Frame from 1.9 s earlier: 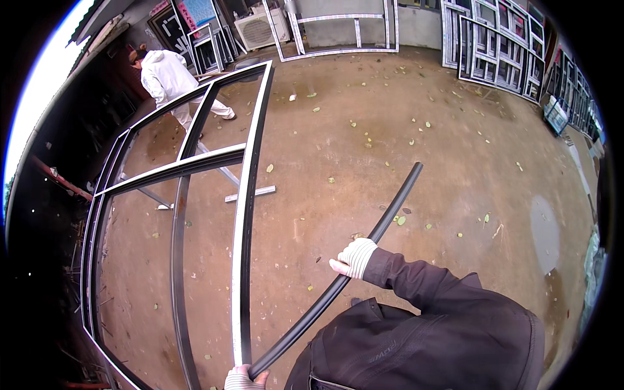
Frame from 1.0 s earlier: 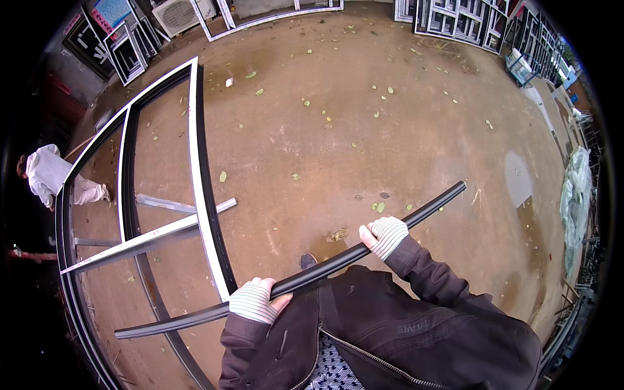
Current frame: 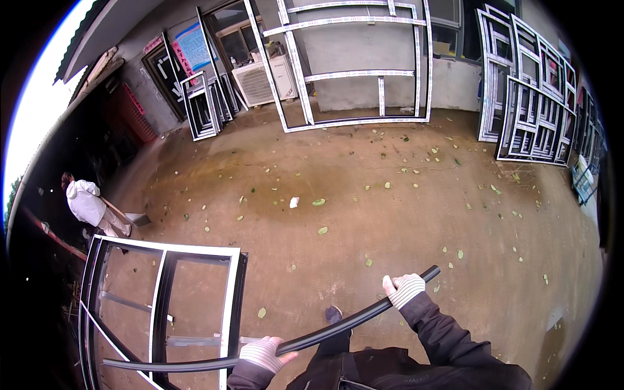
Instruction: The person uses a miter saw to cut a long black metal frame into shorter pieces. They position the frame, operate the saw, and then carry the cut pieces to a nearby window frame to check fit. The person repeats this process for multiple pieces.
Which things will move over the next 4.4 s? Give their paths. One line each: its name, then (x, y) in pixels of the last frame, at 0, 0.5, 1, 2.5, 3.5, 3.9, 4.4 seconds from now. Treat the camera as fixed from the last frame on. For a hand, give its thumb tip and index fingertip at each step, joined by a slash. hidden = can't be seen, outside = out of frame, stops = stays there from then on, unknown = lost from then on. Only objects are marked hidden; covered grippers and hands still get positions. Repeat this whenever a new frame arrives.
long black metal bar: (273, 351) (249, 255) (235, 237) (133, 212) (99, 228) (88, 226) (85, 224)
left hand: (297, 355)/(279, 345) (281, 249)/(268, 247) (252, 208)/(241, 217) (139, 202)/(137, 210) (103, 221)/(101, 226) (93, 227)/(92, 232) (90, 227)/(90, 231)
right hand: (386, 279)/(398, 290) (386, 194)/(392, 201) (322, 147)/(324, 153) (156, 176)/(162, 178) (124, 199)/(126, 201) (100, 205)/(103, 207) (95, 201)/(98, 202)

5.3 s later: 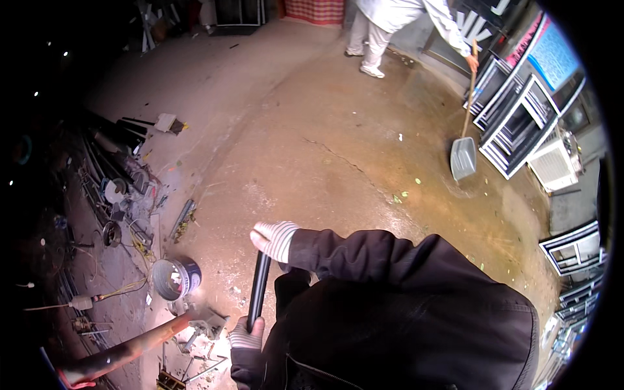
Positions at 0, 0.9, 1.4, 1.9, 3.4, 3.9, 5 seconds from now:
long black metal bar: (252, 330) (161, 153) (147, 117) (134, 131) (145, 182) (160, 202) (158, 201)
left hand: (261, 318)/(255, 324) (178, 165)/(176, 173) (163, 127)/(162, 137) (149, 136)/(148, 142) (147, 178)/(152, 183) (156, 196)/(161, 202) (155, 196)/(158, 201)
right hand: (252, 235)/(260, 234) (179, 89)/(179, 96) (151, 75)/(152, 82) (132, 93)/(136, 98) (134, 169)/(138, 169) (126, 177)/(129, 177) (102, 194)/(104, 193)

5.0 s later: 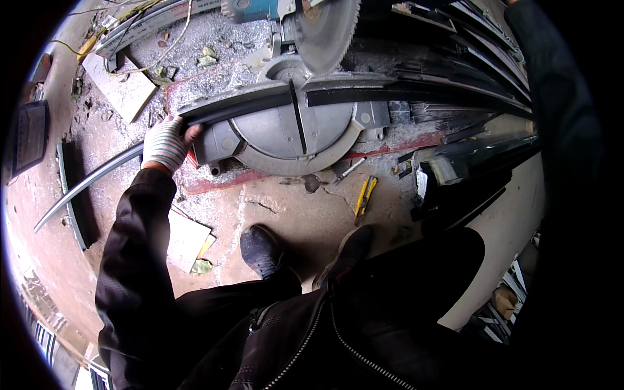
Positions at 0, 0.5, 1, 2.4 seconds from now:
miter saw with teal handle: (310, 49) (332, 91) (330, 99) (338, 95)

